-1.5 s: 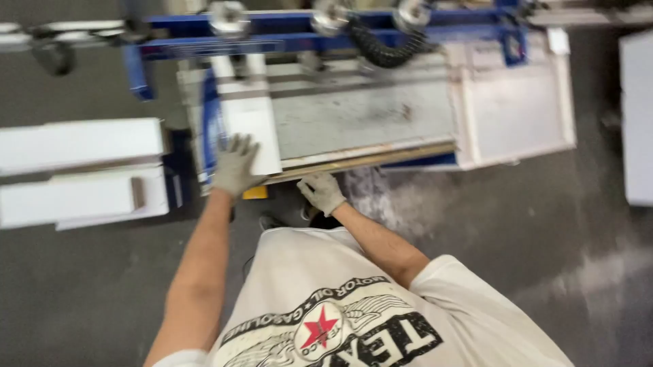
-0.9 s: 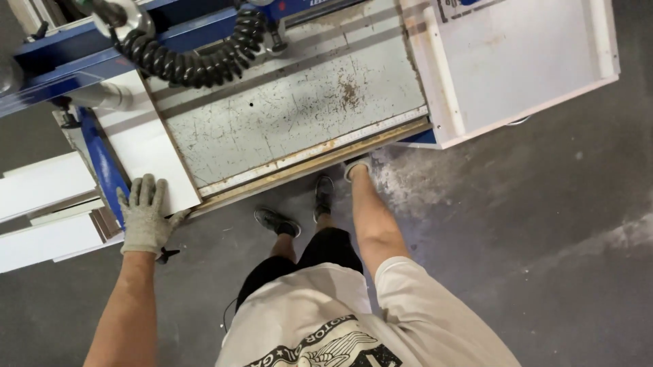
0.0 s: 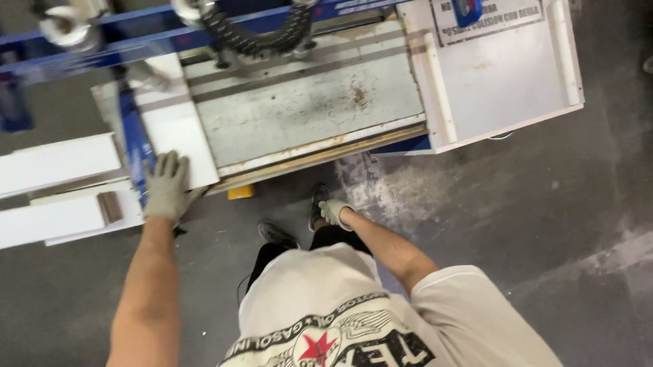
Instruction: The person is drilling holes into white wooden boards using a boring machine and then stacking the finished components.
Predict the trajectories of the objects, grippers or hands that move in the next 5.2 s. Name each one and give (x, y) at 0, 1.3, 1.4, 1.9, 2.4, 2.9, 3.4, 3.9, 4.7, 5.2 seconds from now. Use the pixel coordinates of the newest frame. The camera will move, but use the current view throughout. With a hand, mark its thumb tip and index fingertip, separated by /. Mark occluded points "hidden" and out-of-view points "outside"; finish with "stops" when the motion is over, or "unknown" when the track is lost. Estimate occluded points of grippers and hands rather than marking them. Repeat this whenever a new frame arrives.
white wooden board: (175, 122) (186, 128) (190, 132) (188, 126) (185, 127) (189, 130) (188, 131) (186, 129) (186, 130) (182, 125)
left hand: (205, 189)/(186, 157) (216, 200)/(196, 161) (216, 201)/(199, 162) (219, 195)/(200, 157) stops
right hand: (316, 202)/(319, 216) (210, 136)/(204, 118) (217, 142)/(211, 123) (214, 136)/(208, 115) (211, 135)/(208, 116) (218, 140)/(215, 124) (217, 139)/(215, 126) (213, 135)/(211, 122) (216, 138)/(214, 125) (206, 133)/(203, 113)

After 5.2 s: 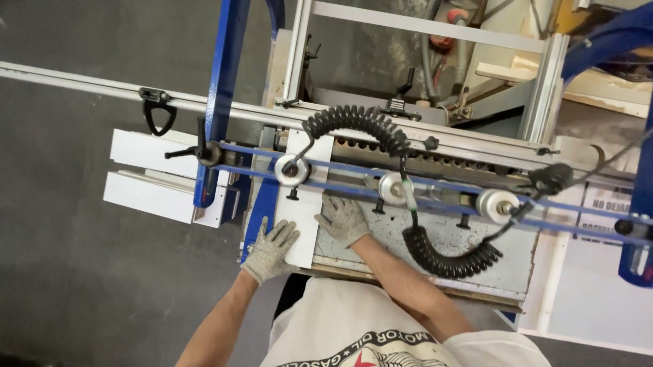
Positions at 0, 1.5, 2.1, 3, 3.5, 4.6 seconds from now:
white wooden board: (302, 200) (301, 281) (219, 347) (300, 302) (301, 229) (303, 197)
left hand: (301, 269)/(299, 233) (282, 295)/(284, 286) (212, 343)/(169, 331) (282, 321)/(290, 311) (282, 285)/(286, 279) (298, 266)/(296, 233)
right hand: (318, 217)/(324, 198) (295, 317)/(315, 293) outside/(239, 343) (305, 315)/(312, 292) (308, 242)/(325, 232) (320, 180)/(330, 166)

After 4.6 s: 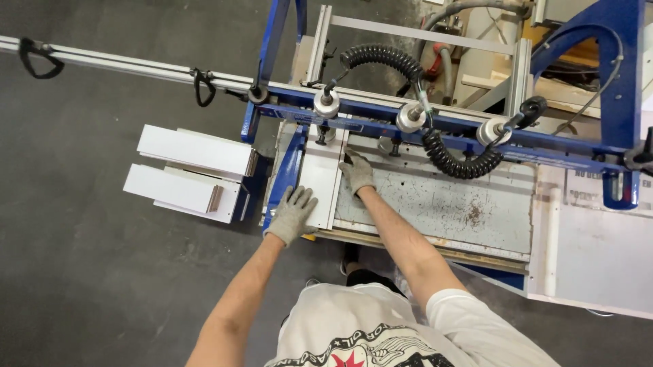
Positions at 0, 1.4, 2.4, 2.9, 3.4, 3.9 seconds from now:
right hand: (336, 160)/(345, 149) (333, 175)/(334, 165) (333, 184)/(333, 173) (333, 183)/(333, 173) (332, 173)/(333, 162) (331, 167)/(333, 160)

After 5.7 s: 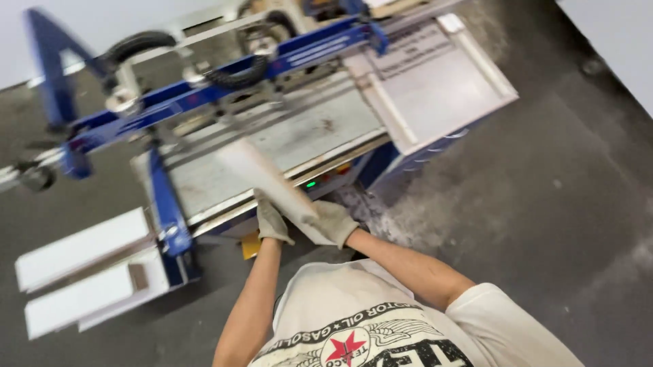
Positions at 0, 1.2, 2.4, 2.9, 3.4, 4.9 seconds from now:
white wooden board: (273, 190) (429, 71) hidden hidden hidden (421, 78)
white wooden board: (80, 301) (80, 301) (80, 301) (80, 294) (75, 297) (219, 208)
left hand: (271, 182)/(279, 192) (319, 230)/(318, 235) (217, 347)/(224, 342) outside (96, 353)/(112, 356) (219, 249)/(226, 255)
right hand: (308, 217)/(314, 208) (420, 83)/(414, 99) (188, 325)/(177, 294) (101, 311)/(88, 279) (89, 305)/(80, 277) (218, 201)/(223, 187)

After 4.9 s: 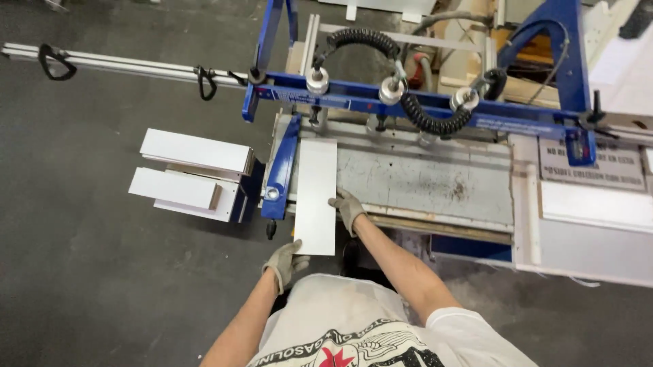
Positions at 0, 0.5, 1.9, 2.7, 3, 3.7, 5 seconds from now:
white wooden board: (316, 197) (313, 175) (315, 158) (311, 163) (311, 162) (312, 163) (312, 157)
left hand: (301, 238)/(300, 243) (300, 223)/(307, 228) (313, 206)/(317, 175) (309, 208)/(316, 179) (308, 209)/(316, 179) (308, 206)/(317, 176) (312, 208)/(309, 179)
right hand: (325, 197)/(334, 185) (325, 181)/(329, 171) (323, 158)/(336, 149) (324, 163)/(333, 150) (324, 164)/(333, 152) (324, 167)/(333, 154) (312, 208)/(323, 174)

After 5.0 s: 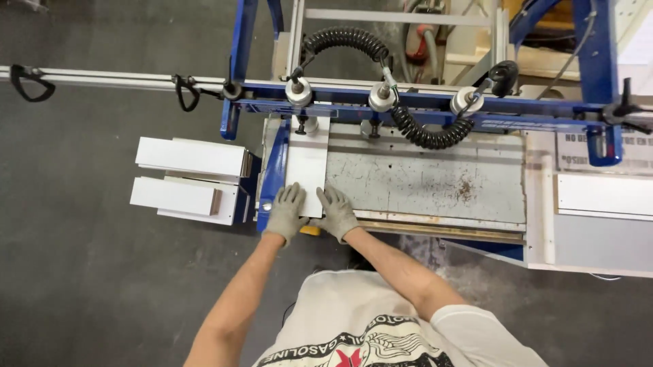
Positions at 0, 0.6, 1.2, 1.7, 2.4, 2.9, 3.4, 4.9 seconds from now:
white wooden board: (307, 166) (313, 180) (283, 238) (306, 230) (306, 188) (309, 168) (304, 166) (304, 164)
left hand: (310, 222)/(304, 191) (313, 225)/(300, 218) (258, 262)/(276, 263) (281, 278)/(284, 272) (291, 233)/(297, 237) (310, 232)/(301, 208) (304, 222)/(309, 186) (303, 227)/(311, 193)
right hand: (309, 224)/(317, 187) (313, 225)/(335, 207) (325, 257)/(321, 242) (340, 218)/(331, 200) (316, 201)/(324, 186) (316, 177)/(324, 163) (323, 177)/(321, 170) (317, 181)/(318, 163)

